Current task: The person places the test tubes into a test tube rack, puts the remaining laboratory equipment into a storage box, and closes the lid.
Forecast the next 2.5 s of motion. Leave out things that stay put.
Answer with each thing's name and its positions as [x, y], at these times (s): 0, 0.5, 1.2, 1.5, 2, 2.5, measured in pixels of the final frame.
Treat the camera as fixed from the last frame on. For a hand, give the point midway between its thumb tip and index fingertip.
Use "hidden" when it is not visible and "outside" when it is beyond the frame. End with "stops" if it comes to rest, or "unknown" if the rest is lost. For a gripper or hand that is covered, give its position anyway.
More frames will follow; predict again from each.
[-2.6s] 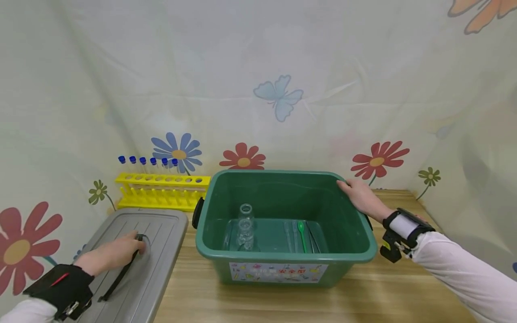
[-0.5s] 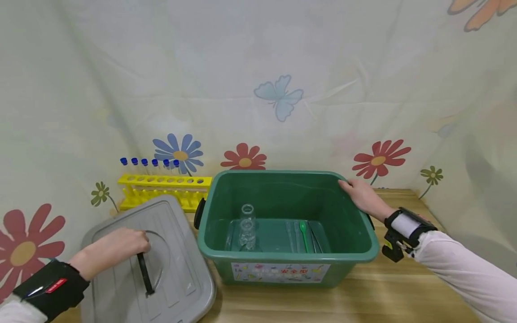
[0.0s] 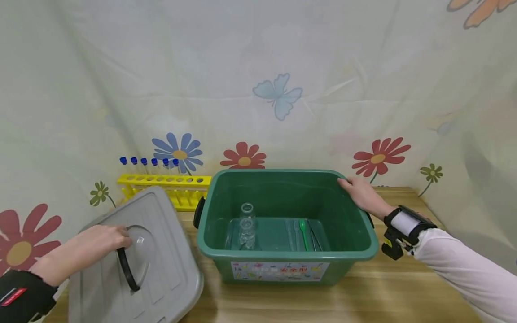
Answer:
gray plastic box lid with black handle: [134, 258] [126, 249] [152, 226] [173, 219] [209, 205] [239, 204]

